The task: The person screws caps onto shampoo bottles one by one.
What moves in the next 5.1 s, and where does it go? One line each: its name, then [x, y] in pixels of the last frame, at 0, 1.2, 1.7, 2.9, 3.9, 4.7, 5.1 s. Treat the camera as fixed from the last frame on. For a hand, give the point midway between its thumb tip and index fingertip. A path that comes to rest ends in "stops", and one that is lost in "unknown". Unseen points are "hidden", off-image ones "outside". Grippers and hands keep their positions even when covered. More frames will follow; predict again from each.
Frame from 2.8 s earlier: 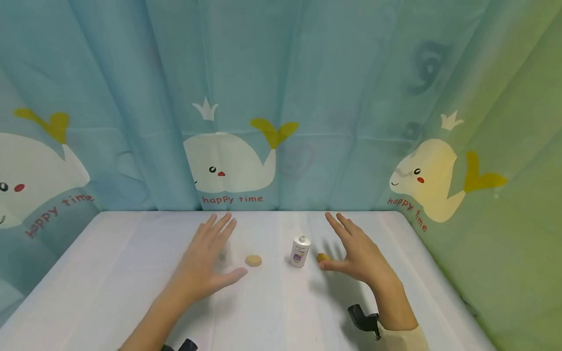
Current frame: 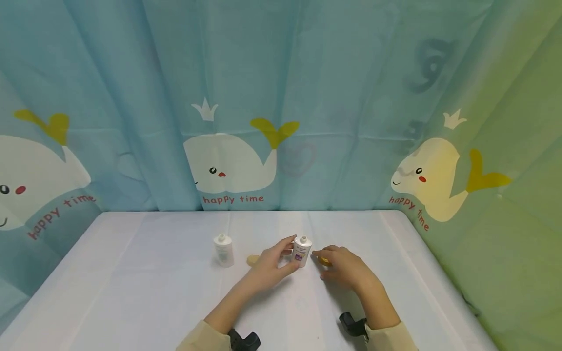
gold screw cap: [324, 260] [325, 249] [326, 233] [317, 240] [315, 236] [321, 246] [316, 244]
left hand: [298, 250] [300, 250] [306, 250] [306, 252] [303, 249] [310, 258] [305, 256]
right hand: [317, 267] [321, 251] [326, 233] [318, 245] [319, 242] [314, 246] [315, 249]

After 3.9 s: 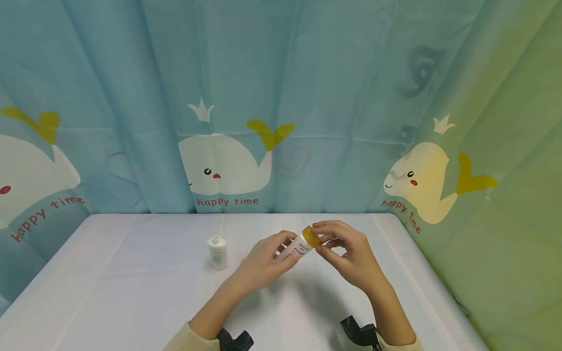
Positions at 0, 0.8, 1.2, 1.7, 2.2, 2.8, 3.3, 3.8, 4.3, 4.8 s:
small white shampoo bottle: [297, 249] [302, 257] [298, 256] [298, 267] [300, 263] [300, 255] [296, 250] [296, 248] [303, 254] [304, 255]
gold screw cap: [311, 236] [317, 246] [312, 244] [316, 255] [317, 252] [317, 245] [312, 240] [300, 235] [306, 239] [307, 240]
left hand: [299, 250] [306, 259] [301, 256] [305, 267] [306, 266] [304, 258] [300, 251] [298, 246] [304, 248] [299, 248]
right hand: [315, 242] [310, 246] [311, 249] [313, 260] [312, 255] [311, 245] [308, 241] [302, 245] [309, 247] [308, 243]

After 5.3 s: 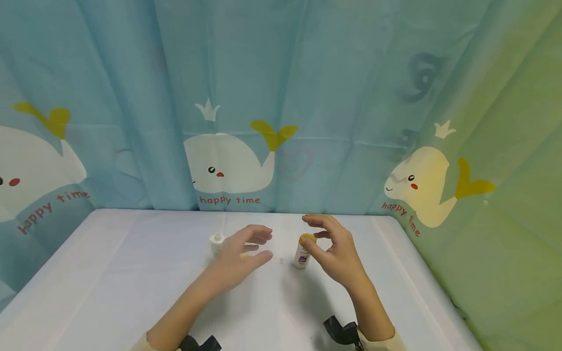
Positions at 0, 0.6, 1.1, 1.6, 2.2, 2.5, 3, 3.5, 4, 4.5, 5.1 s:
small white shampoo bottle: [217, 247] [217, 247] [217, 247] [219, 250] [221, 250] [226, 252] [231, 242] [237, 246] [240, 247] [238, 250] [238, 251]
gold screw cap: [247, 260] [247, 260] [247, 260] [246, 263] [253, 273] [253, 268] [254, 249] [252, 235] [253, 236] [249, 235] [251, 241]
left hand: [271, 243] [226, 234] [223, 244] [220, 247] [222, 249] [227, 250] [233, 242] [241, 247] [242, 251] stops
right hand: [301, 231] [254, 237] [239, 259] [240, 270] [247, 277] [248, 267] [250, 250] [254, 236] [255, 241] [251, 242] [253, 246]

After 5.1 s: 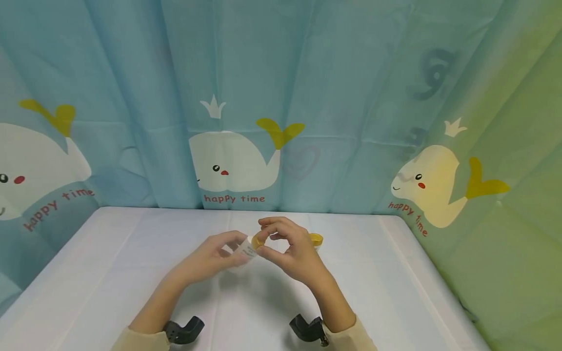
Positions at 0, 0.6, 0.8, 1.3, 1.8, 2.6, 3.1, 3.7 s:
small white shampoo bottle: [244, 252] [244, 247] [244, 249] [245, 252] [246, 252] [242, 269] [249, 257] [252, 249]
gold screw cap: [258, 242] [256, 236] [258, 239] [259, 242] [259, 241] [258, 254] [264, 245] [267, 241]
left hand: [250, 252] [248, 249] [249, 250] [249, 253] [250, 252] [247, 267] [255, 257] [254, 251]
right hand: [259, 246] [261, 245] [260, 245] [258, 245] [259, 241] [257, 258] [259, 250] [261, 241]

